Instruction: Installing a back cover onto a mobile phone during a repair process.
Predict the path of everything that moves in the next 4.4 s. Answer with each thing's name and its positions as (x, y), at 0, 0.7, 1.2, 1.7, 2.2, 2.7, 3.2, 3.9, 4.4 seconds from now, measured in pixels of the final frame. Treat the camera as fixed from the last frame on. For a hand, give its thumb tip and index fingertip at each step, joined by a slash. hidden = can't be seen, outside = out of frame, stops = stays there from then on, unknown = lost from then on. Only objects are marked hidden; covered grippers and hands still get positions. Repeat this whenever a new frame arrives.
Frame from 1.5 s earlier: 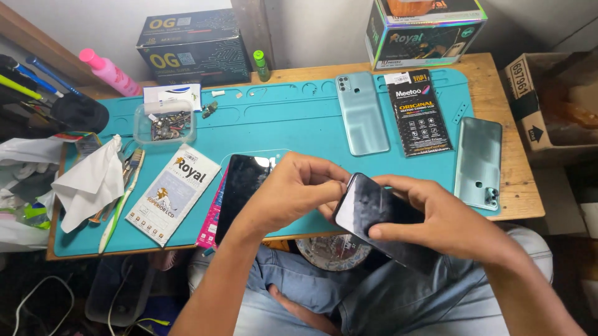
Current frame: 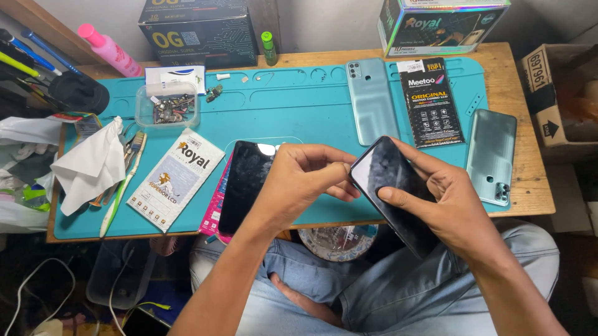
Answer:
dark-screened smartphone with blue-purple back: (399, 194) (390, 183) (400, 174) (406, 167) (368, 139) (394, 159) (392, 160) (402, 139) (409, 138)
left hand: (347, 172)/(361, 169) (357, 153)/(362, 152) (376, 169)/(386, 173) (380, 181)/(391, 164) (358, 167)/(348, 156) (370, 217)/(377, 192) (376, 211)/(394, 159) (392, 167)/(392, 138) (405, 149)/(406, 106)
right hand: (382, 191)/(387, 139) (377, 172)/(388, 130) (388, 157)/(401, 118) (397, 148)/(415, 109) (413, 134)/(401, 137) (381, 188)/(384, 134) (375, 217)/(396, 123) (386, 198)/(402, 114) (390, 202)/(402, 115)

